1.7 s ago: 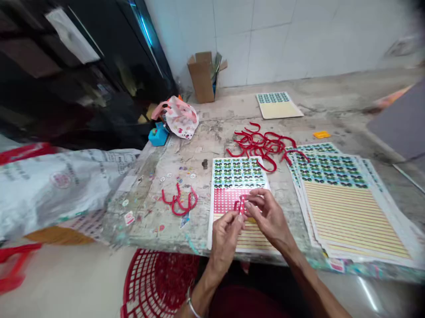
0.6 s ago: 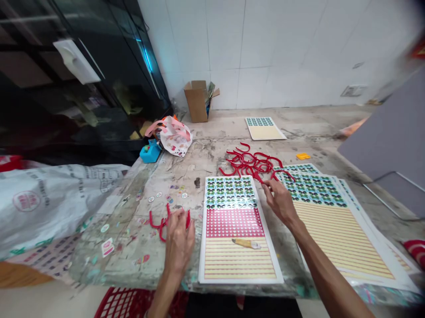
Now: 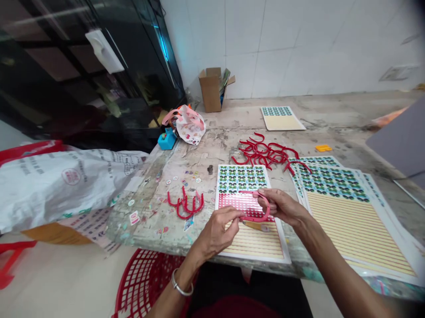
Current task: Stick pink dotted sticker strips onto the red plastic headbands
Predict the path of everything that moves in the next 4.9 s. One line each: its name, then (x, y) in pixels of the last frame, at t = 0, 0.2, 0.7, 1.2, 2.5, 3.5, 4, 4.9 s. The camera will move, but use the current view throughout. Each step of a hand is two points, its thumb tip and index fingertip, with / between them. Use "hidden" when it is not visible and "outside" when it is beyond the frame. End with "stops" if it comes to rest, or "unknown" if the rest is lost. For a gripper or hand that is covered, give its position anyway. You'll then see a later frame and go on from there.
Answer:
red plastic headband: (264, 216) (260, 217) (223, 195) (220, 198) (220, 197) (244, 180) (242, 172) (240, 183)
small yellow-handled knife: (256, 226) (256, 226) (249, 225) (228, 217) (224, 212) (256, 201) (271, 203) (255, 222)
pink dotted sticker strip: hidden hidden hidden hidden hidden (244, 205) (251, 199) (262, 193)
left hand: (239, 219)/(252, 217) (239, 221)/(248, 222) (217, 215)/(220, 215) (217, 215)/(220, 214) (217, 215)/(219, 215) (234, 198)/(240, 200) (234, 192)/(239, 193) (236, 202)/(239, 202)
right hand: (260, 191)/(267, 206) (254, 189)/(260, 202) (251, 226)/(251, 228) (229, 212)/(230, 216) (222, 216)/(224, 217) (251, 205)/(253, 203) (253, 208)/(264, 204) (261, 195)/(263, 200)

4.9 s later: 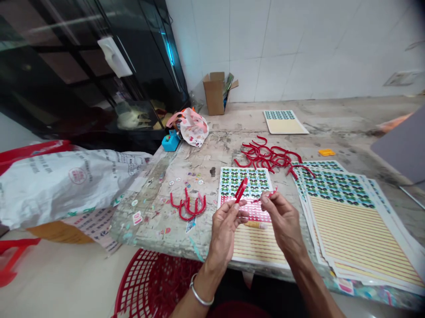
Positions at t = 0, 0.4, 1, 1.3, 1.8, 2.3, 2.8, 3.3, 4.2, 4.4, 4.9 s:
red plastic headband: (243, 185) (247, 194) (247, 196) (246, 196) (246, 196) (246, 196) (246, 197) (246, 197) (247, 197) (247, 197) (244, 198)
pink dotted sticker strip: (265, 196) (255, 193) (254, 195) (254, 194) (253, 195) (252, 195) (252, 196) (252, 197) (252, 197) (252, 197) (258, 194)
left hand: (238, 204)/(242, 204) (245, 210)/(249, 210) (245, 211)/(248, 211) (245, 210)/(247, 211) (245, 210)/(247, 211) (246, 210)/(249, 212) (247, 211)/(250, 211) (240, 207)/(248, 211) (246, 209)/(250, 212) (246, 208)/(250, 211) (243, 207)/(247, 214)
right hand: (263, 198)/(265, 202) (250, 199)/(251, 201) (249, 200)/(249, 203) (248, 200)/(248, 202) (248, 200)/(251, 204) (248, 200)/(253, 204) (248, 200)/(254, 204) (249, 199)/(253, 203) (249, 199)/(253, 203) (249, 199)/(252, 202) (249, 197)/(244, 196)

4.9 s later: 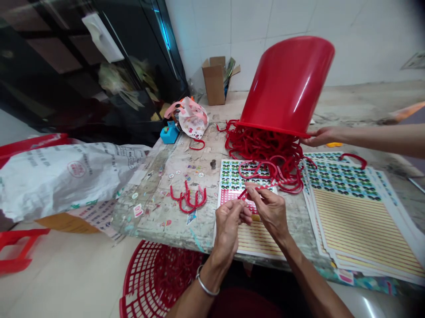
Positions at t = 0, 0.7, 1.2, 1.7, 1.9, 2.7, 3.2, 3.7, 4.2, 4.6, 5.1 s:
red plastic headband: (245, 192) (245, 193) (247, 193) (252, 196) (253, 195) (250, 191) (247, 192) (251, 195) (252, 194) (252, 194) (254, 197)
pink dotted sticker strip: (260, 187) (260, 183) (258, 180) (264, 176) (269, 176) (267, 180) (260, 179) (256, 186) (255, 197) (254, 194) (256, 200)
left hand: (245, 201)/(248, 207) (244, 202)/(247, 209) (249, 201)/(253, 208) (249, 203)/(255, 212) (251, 204)/(256, 213) (253, 206)/(256, 209) (253, 202)/(256, 213) (256, 206)/(261, 213) (255, 208)/(260, 216) (254, 203)/(260, 216) (255, 210)/(260, 219)
right hand: (250, 190)/(245, 189) (249, 191)/(247, 196) (249, 193)/(248, 186) (255, 190)/(252, 189) (258, 194)/(254, 193) (258, 190)/(254, 188) (251, 196)/(248, 191) (258, 189)/(254, 184) (257, 189)/(257, 191) (253, 196)/(250, 192) (257, 191)/(256, 193)

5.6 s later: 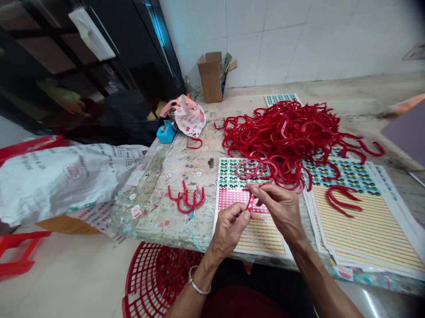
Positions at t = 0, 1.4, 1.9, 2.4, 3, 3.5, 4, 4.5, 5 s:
red plastic headband: (251, 196) (249, 199) (250, 201) (249, 199) (223, 206) (168, 215) (172, 221) stops
red plastic headband: hidden hidden hidden hidden hidden hidden (266, 166) (261, 198) (249, 197)
pink dotted sticker strip: (252, 201) (251, 200) (252, 203) (250, 200) (224, 207) (169, 216) (173, 223) stops
left hand: (249, 213)/(252, 221) (250, 222)/(259, 228) (250, 224)/(260, 223) (250, 223)/(259, 217) (222, 227)/(229, 222) (180, 214)/(180, 203) (212, 212)/(217, 207) (227, 204)/(231, 190) (229, 207)/(236, 208)
right hand: (255, 191)/(253, 193) (252, 206)/(251, 178) (252, 199)/(252, 178) (244, 216)/(249, 178) (233, 193)/(229, 186) (236, 184)/(233, 180) (263, 166)/(259, 165) (263, 178)/(260, 182) (258, 183)/(252, 185)

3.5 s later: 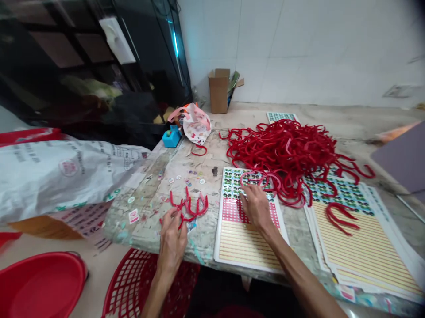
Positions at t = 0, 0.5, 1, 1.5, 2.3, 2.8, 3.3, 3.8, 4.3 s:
red plastic headband: hidden (273, 179) (271, 210) (258, 208) (228, 199) stops
small yellow-handled knife: (251, 227) (251, 227) (251, 227) (251, 227) (233, 218) (230, 215) stops
pink dotted sticker strip: (172, 223) (176, 231) stops
left hand: (185, 221)/(185, 210) (220, 221)/(224, 216) (237, 214)/(241, 199) (239, 217)/(245, 218) (223, 217)/(224, 216) stops
right hand: (242, 194)/(239, 190) (270, 178)/(265, 177) (273, 190)/(268, 194) (267, 195)/(260, 196) (236, 216)/(234, 217) (231, 215)/(229, 217) (231, 215)/(230, 217) (231, 215)/(231, 217) (229, 218)/(229, 218)

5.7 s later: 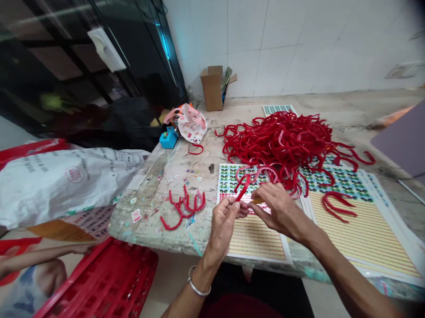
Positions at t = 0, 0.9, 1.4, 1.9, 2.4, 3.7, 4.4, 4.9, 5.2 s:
red plastic headband: (246, 181) (243, 181) (248, 190) (248, 194) (247, 194) (248, 196) stops
small yellow-handled knife: (258, 201) (264, 225) stops
pink dotted sticker strip: (248, 206) (253, 201) (271, 184) (256, 193) (256, 193) (256, 194) (259, 191) (270, 189) (261, 188)
left hand: (240, 202)/(244, 204) (242, 203)/(246, 202) (246, 208)/(251, 211) (248, 209)/(251, 213) (248, 210)/(252, 213) (250, 209)/(253, 212) (249, 207)/(252, 215) (249, 209)/(252, 216) (247, 211)/(252, 218)
right hand: (252, 203)/(254, 204) (262, 202)/(253, 202) (263, 198)/(267, 202) (256, 196)/(258, 201) (254, 197)/(258, 200) (254, 197)/(258, 200) (254, 198)/(254, 201) (254, 198)/(250, 200) (253, 195)/(250, 194)

